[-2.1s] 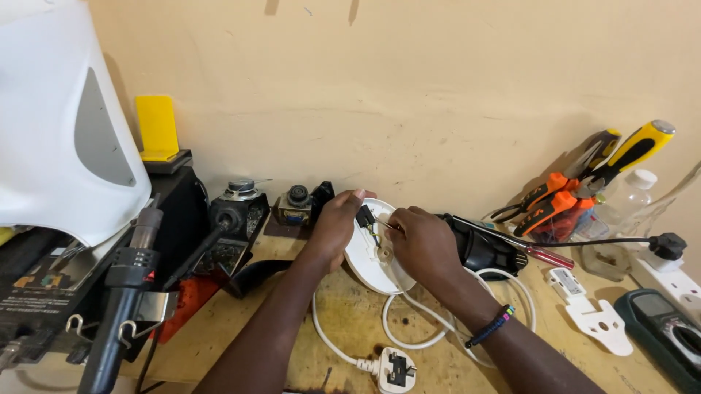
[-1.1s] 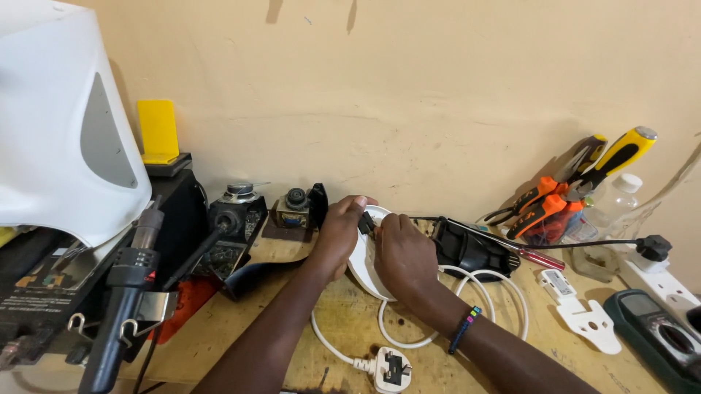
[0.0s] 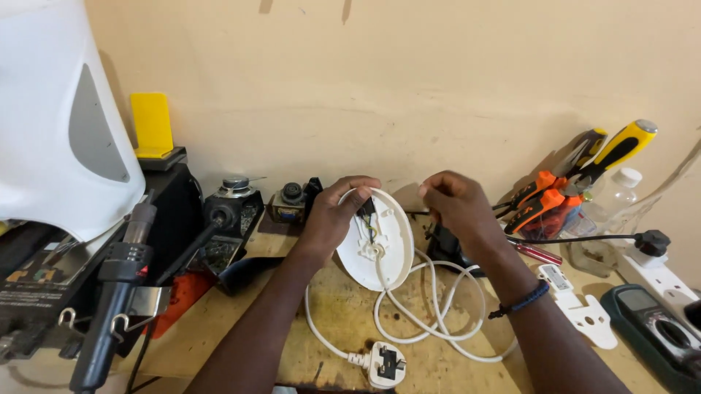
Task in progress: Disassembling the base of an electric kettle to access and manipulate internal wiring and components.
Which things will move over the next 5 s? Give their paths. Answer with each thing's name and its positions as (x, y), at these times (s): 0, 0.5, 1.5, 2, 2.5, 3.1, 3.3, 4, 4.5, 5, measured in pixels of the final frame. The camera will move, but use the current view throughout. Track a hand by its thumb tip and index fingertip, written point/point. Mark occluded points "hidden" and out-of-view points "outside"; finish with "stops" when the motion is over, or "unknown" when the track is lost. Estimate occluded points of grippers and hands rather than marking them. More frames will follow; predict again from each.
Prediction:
white round kettle base: (376, 241) (376, 245) (367, 259) (373, 259) stops
white power cord with plug and black connector: (405, 312) (405, 320) (405, 325) (401, 327) (396, 333) stops
thin metal tweezers: hidden (392, 203) (421, 219) (421, 207) (421, 193) (421, 191) (417, 192) (409, 183) (393, 185) (421, 176)
left hand: (368, 185)/(378, 180) (364, 196)/(384, 187) (360, 217)/(368, 198) (355, 222)/(377, 193) (359, 216)/(383, 187) (361, 214)/(385, 190) (361, 214)/(385, 191) (381, 227)/(386, 196) (385, 222)/(383, 199) (386, 225)/(382, 198)
right hand: (428, 190)/(420, 194) (392, 216)/(381, 198) (414, 196)/(400, 184) (413, 190)/(403, 180) (394, 200)/(397, 193) (397, 198)/(398, 194) (394, 198)/(395, 196) (385, 194)/(387, 193) (375, 200)/(377, 200) (393, 192)/(395, 190)

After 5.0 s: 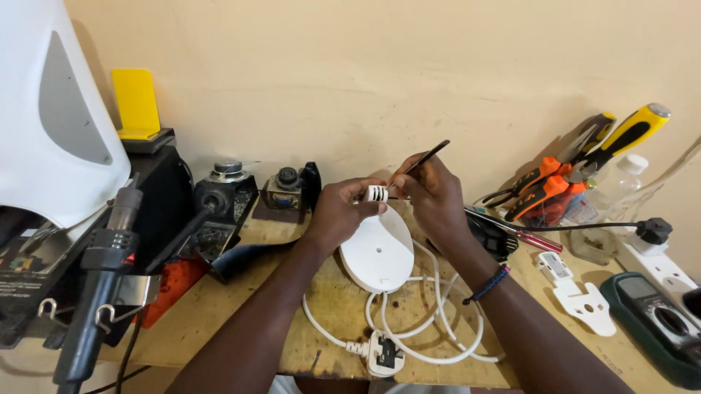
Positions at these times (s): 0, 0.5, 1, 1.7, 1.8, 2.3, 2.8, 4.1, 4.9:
white round kettle base: (377, 247) (377, 249) (376, 246) (408, 217) (413, 215) (407, 220) (470, 171) (480, 223) (480, 223)
white power cord with plug and black connector: (394, 325) (395, 324) (394, 316) (393, 308) (389, 303) (392, 301) (389, 286) (380, 284) (388, 288)
thin metal tweezers: (423, 160) (404, 170) (431, 166) (456, 182) hidden hidden hidden (391, 247) hidden
left hand: (386, 211)/(381, 183) (384, 208)/(382, 182) (381, 208)/(381, 183) (357, 166)/(369, 142) (364, 169)/(372, 149) (403, 195)/(374, 173) (352, 168)/(351, 157) (351, 169)/(359, 162) (370, 191)/(378, 186)
right hand: (393, 177)/(396, 174) (384, 184)/(387, 183) (404, 169)/(406, 167) (409, 172)/(401, 159) (417, 176)/(402, 158) (419, 179)/(402, 163) (496, 136)/(480, 109) (383, 209)/(390, 213) (371, 212)/(377, 214)

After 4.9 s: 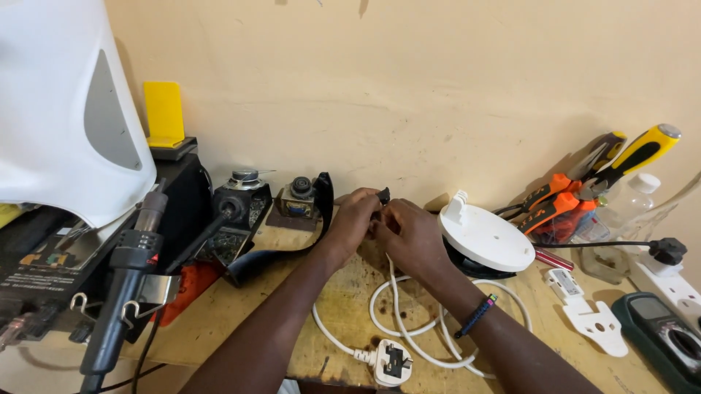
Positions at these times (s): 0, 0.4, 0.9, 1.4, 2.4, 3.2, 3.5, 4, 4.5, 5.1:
white power cord with plug and black connector: (395, 298) (397, 296) (397, 295) (408, 296) (402, 314) (401, 298) (400, 298) (400, 294) (402, 313) (400, 299)
left hand: (380, 202)/(388, 198) (390, 198)/(384, 193) (387, 198)/(385, 193) (395, 184)/(389, 204) (385, 188)/(390, 198) (383, 205)/(385, 222) (386, 208)/(380, 222) (376, 174)/(382, 195) (369, 167)/(387, 188) (346, 157)/(376, 166)
right hand: (380, 223)/(386, 225) (385, 222)/(390, 235) (388, 229)/(388, 227) (377, 222)/(378, 223) (376, 218)/(379, 224) (375, 222)/(366, 223) (372, 221)/(364, 224) (366, 222)/(363, 222) (355, 232)/(353, 232) (374, 213)/(366, 219)

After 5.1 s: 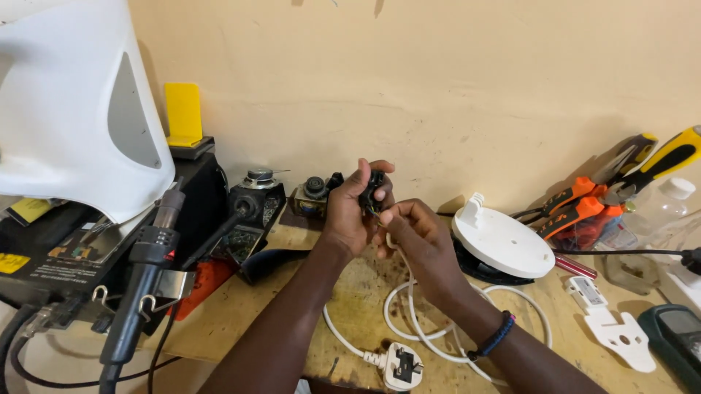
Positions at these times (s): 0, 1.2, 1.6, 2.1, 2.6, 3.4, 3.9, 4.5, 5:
left hand: (361, 157)/(390, 166) (355, 155)/(385, 162) (362, 155)/(393, 153) (366, 160)/(395, 167) (374, 164)/(400, 170) (369, 157)/(401, 173) (380, 161)/(403, 183) (330, 149)/(379, 181) (376, 159)/(378, 148)
right hand: (387, 214)/(379, 219) (379, 220)/(366, 235) (383, 218)/(367, 234) (384, 221)/(379, 225) (383, 225)/(383, 223) (384, 226)/(386, 224) (384, 229)/(395, 224) (386, 233)/(392, 218) (393, 232)/(381, 226)

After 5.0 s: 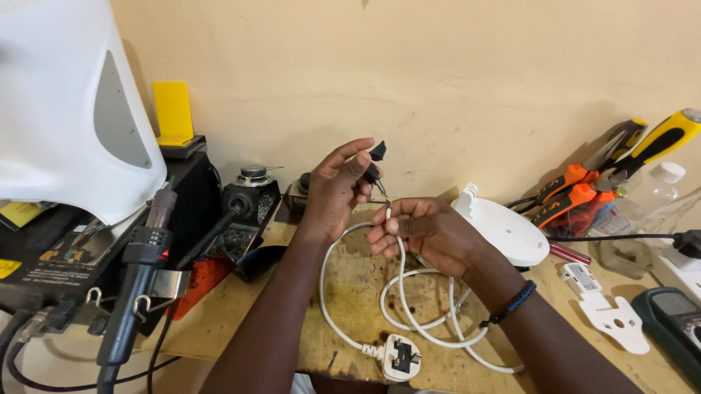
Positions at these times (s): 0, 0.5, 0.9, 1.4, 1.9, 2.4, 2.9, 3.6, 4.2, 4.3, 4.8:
left hand: (366, 154)/(368, 142) (377, 162)/(374, 175) (371, 168)/(367, 179) (388, 193)/(376, 177) (391, 181)/(393, 189) (383, 190)/(396, 199) (387, 176)/(392, 210) (388, 191)/(395, 219) (381, 189)/(396, 215) (376, 187)/(394, 214) (373, 178)/(386, 203)
right hand: (385, 226)/(373, 220) (402, 208)/(389, 202) (385, 217)/(389, 216) (412, 211)/(407, 201) (401, 215)/(409, 218) (404, 216)/(413, 225) (390, 218)/(392, 233) (391, 220)/(398, 247) (388, 221)/(396, 248) (391, 217)/(404, 233) (391, 214)/(391, 216)

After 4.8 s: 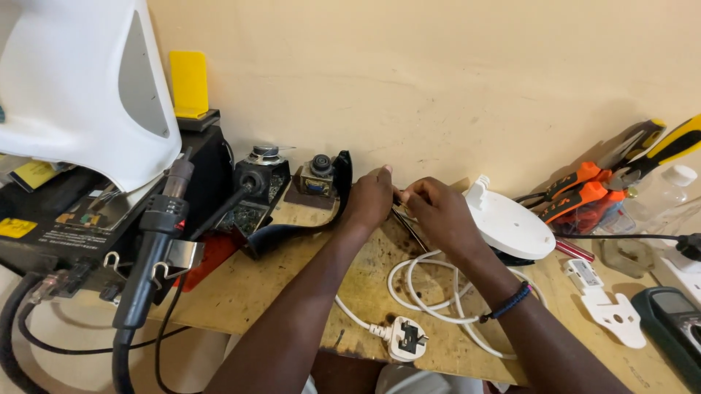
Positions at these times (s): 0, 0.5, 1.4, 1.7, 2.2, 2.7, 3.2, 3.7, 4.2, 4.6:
white power cord with plug and black connector: (410, 282) (415, 282) (413, 283) (416, 289) (427, 281) (420, 281) (422, 282) (425, 286) (428, 287) (430, 290)
thin metal tweezers: (411, 231) (411, 231) (411, 231) (403, 225) (391, 217) (446, 162) (427, 176) (426, 181) (433, 183) (428, 193)
left hand: (390, 163)/(400, 189) (389, 162)/(391, 176) (400, 177)/(402, 186) (396, 151)/(406, 193) (365, 137)/(406, 186) (371, 143)/(407, 204) (381, 144)/(405, 205) (392, 150)/(401, 210) (390, 148)/(400, 209) (395, 152)/(402, 214)
right hand: (406, 200)/(404, 202) (401, 210)/(405, 207) (404, 214)/(404, 208) (398, 243)/(401, 227) (393, 241)/(401, 242) (430, 181)/(434, 167) (410, 197)/(417, 183) (412, 209)/(415, 196) (407, 208)/(416, 190) (405, 217)/(410, 201)

